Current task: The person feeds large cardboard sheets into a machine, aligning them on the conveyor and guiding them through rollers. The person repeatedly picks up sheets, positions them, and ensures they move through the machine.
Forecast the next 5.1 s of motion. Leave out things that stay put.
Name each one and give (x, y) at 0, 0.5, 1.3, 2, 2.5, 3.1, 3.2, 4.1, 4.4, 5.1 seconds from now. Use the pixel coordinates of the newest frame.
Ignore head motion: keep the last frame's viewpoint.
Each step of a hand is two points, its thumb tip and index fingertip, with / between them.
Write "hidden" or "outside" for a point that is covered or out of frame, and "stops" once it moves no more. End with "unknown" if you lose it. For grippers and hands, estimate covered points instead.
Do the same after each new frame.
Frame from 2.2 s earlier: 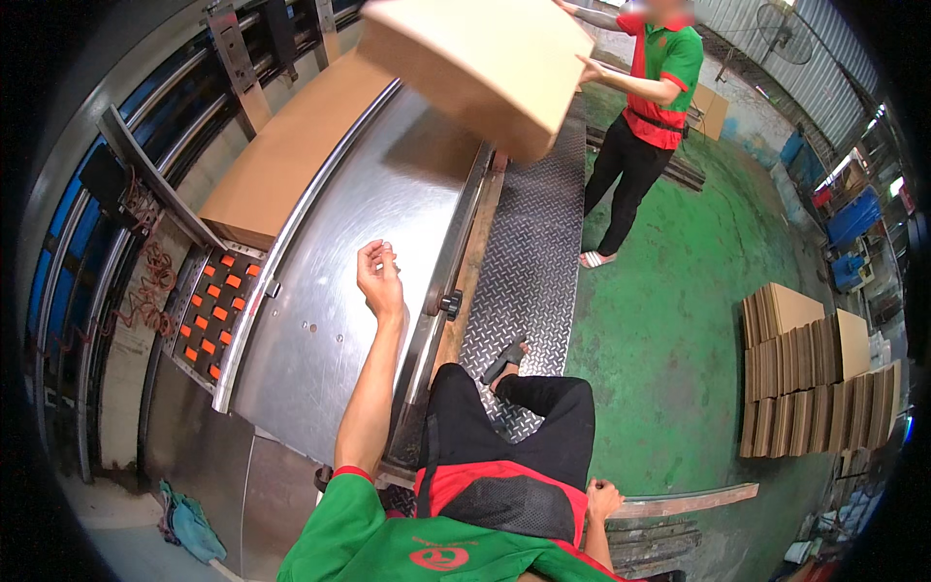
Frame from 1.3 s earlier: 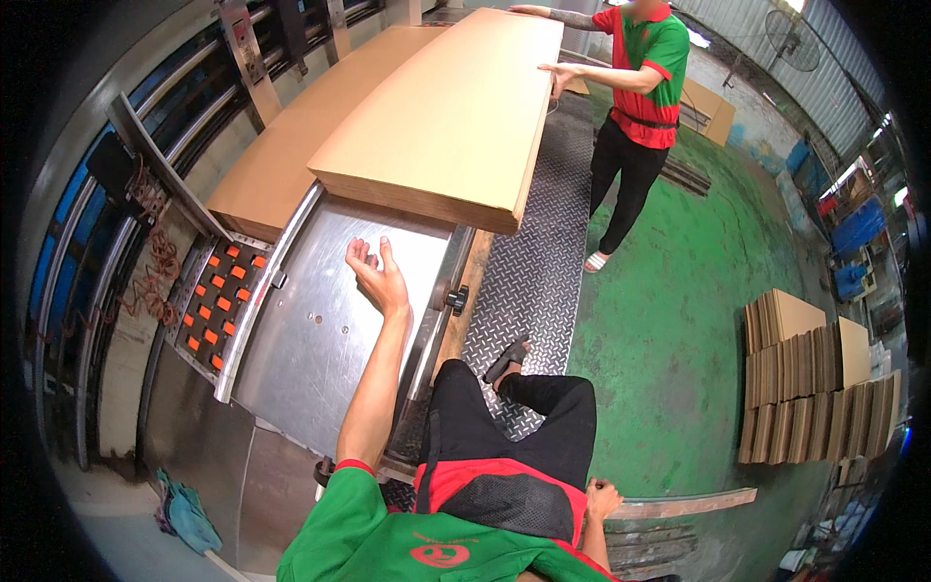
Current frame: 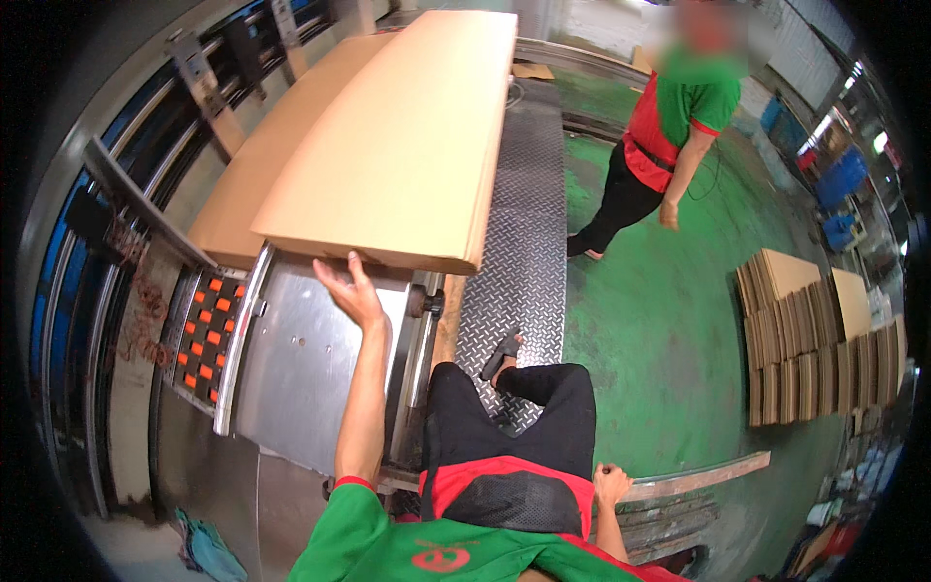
stack of large brown cardboard sheets: (410, 134) (423, 122) (432, 124) (421, 126) (425, 129) (430, 124) (431, 123) (438, 125) stops
left hand: (351, 255)/(317, 261) (347, 256)/(317, 260) (346, 253)/(318, 251) (363, 254)/(321, 244) (382, 258)/(320, 246) (368, 255)/(316, 244) stops

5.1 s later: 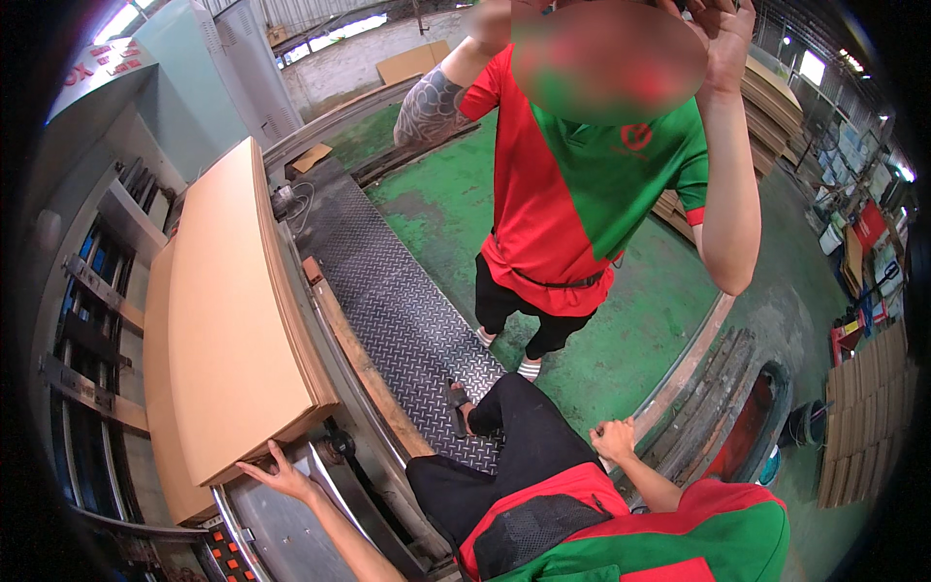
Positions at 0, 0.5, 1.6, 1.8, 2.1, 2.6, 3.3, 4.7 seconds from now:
stack of large brown cardboard sheets: (236, 308) (233, 306) (221, 284) (226, 279) (223, 272) (223, 280) (233, 297) (244, 259)
left hand: (268, 442)/(235, 460) (270, 447)/(239, 465) (295, 452)/(324, 445) (292, 452)/(306, 437) (296, 460)/(305, 446) (288, 459)/(310, 466) (249, 489)/(279, 485) unknown
right hand: (591, 432)/(600, 435) (595, 434)/(603, 437) (308, 301)/(324, 320) (297, 275)/(310, 297) (264, 234)/(287, 247) (265, 237)/(288, 241) (264, 224)/(278, 244) (295, 217)/(291, 245)

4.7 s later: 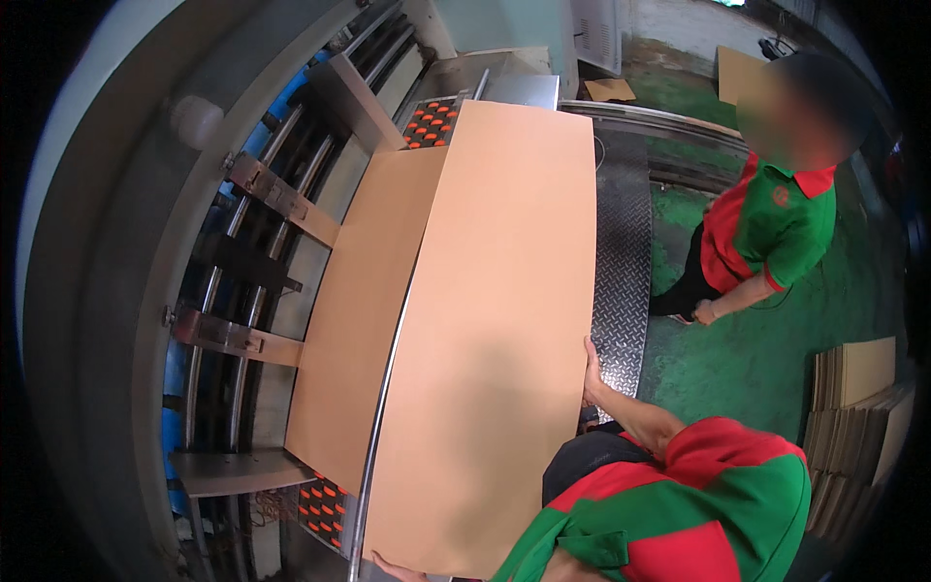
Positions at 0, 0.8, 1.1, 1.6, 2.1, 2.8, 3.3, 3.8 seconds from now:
stack of large brown cardboard sheets: (502, 320) (393, 320) (373, 334) (399, 339) (400, 400) (396, 379) (360, 411) (362, 420)
right hand: (589, 339)/(562, 343) (494, 355)/(467, 349) (447, 362)/(473, 358) (456, 408)/(477, 398) (311, 408)/(304, 359) (327, 339)/(340, 291) (312, 331)/(325, 275) (343, 278)/(336, 257)

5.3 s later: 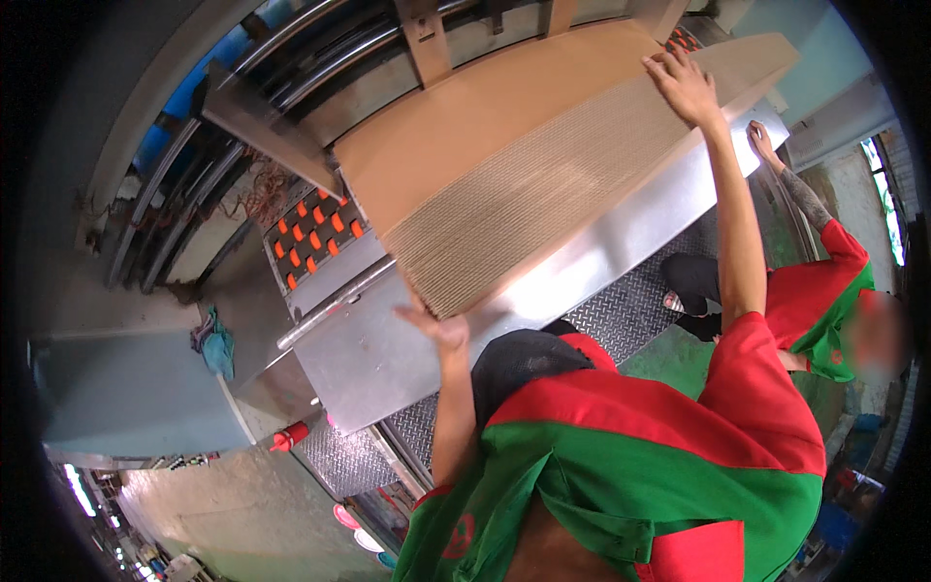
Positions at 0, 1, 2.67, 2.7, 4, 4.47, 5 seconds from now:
stack of large brown cardboard sheets: (589, 172) (582, 172) (573, 85) (573, 87) (556, 124) (547, 107) (550, 83)
left hand: (398, 314)/(402, 271) (338, 351)/(345, 318) (214, 249)/(223, 223) (214, 246)/(224, 221) (369, 288)/(384, 281) (353, 261)/(368, 255) (323, 199)/(332, 193)
right hand: (643, 70)/(651, 56) (577, 112)/(598, 101) (630, 178)/(616, 156) (629, 178)/(616, 156) (644, 146)/(622, 164) (630, 119)/(616, 147) (619, 101)/(605, 121)

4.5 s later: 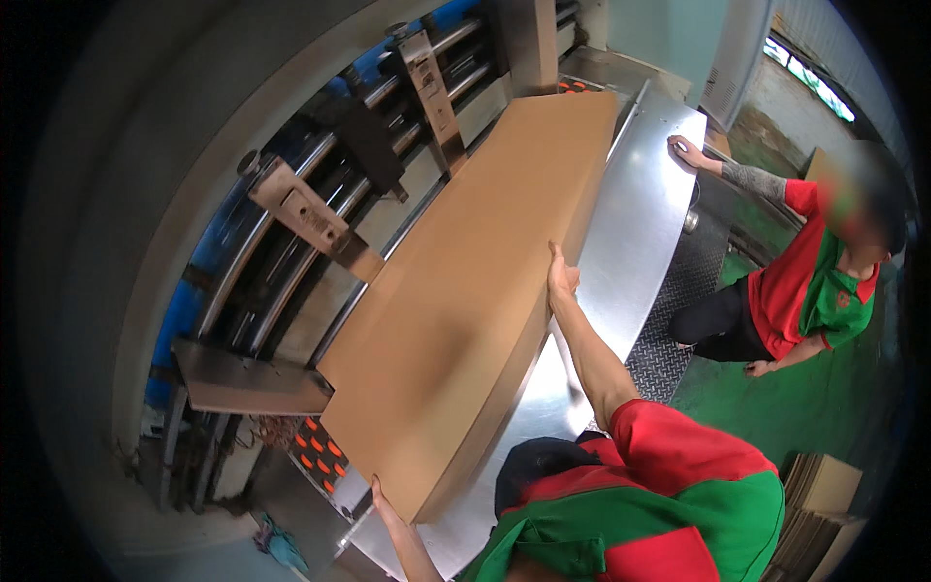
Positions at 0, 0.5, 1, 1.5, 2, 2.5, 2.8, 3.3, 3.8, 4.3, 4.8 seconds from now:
stack of large brown cardboard sheets: (473, 276) (464, 253) (458, 251) (447, 249) (446, 272) (427, 289) (424, 296) (426, 294) (423, 302) (433, 295) (414, 304)
left hand: (371, 477)/(382, 464) (322, 449)/(327, 435) (316, 456)/(322, 438) (324, 416)/(336, 408) (354, 418)/(363, 415) (383, 433)/(391, 417) (391, 426)/(402, 415) (417, 452)/(409, 430) (412, 441)/(414, 413) (418, 428)/(419, 402) (367, 428)/(387, 440)
right hand: (552, 241)/(554, 270) (537, 225)/(534, 246) (540, 221)/(536, 238) (528, 236)/(511, 240) (523, 243)/(515, 250) (477, 293)/(478, 308) (480, 288)/(478, 302) (517, 274)/(520, 300) (507, 270)/(497, 290) (521, 254)/(523, 272) (500, 264)/(506, 274)

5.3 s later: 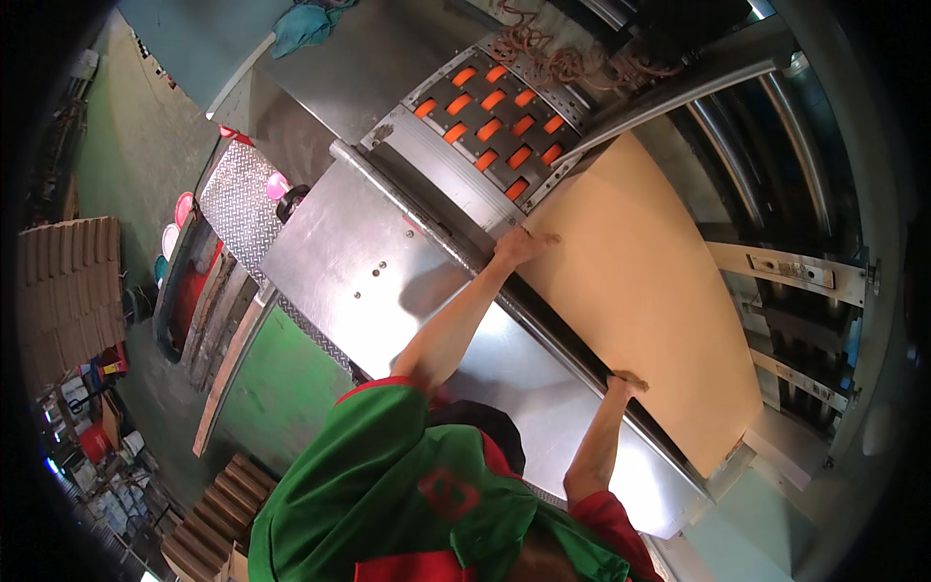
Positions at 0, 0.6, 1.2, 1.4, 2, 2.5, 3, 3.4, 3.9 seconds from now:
stack of large brown cardboard sheets: (662, 298) (643, 303) (653, 321) (662, 320) (668, 337) (665, 334) (668, 330) (664, 318) (661, 305)
left hand: (558, 240)/(536, 235) (546, 241)/(550, 249) (563, 227)/(558, 214) (599, 314)/(596, 315) (599, 308)/(594, 299) (586, 296)/(572, 290) (610, 326)/(616, 318) (630, 351)/(618, 345) (345, 251)/(325, 239)
right hand: (652, 384)/(640, 372) (654, 402)/(645, 385) (654, 393)/(646, 376) (679, 419)/(665, 410) (687, 440)/(665, 422) (687, 444)/(669, 421) (698, 443)/(685, 443) (630, 441)/(639, 440) (540, 414)/(566, 434)

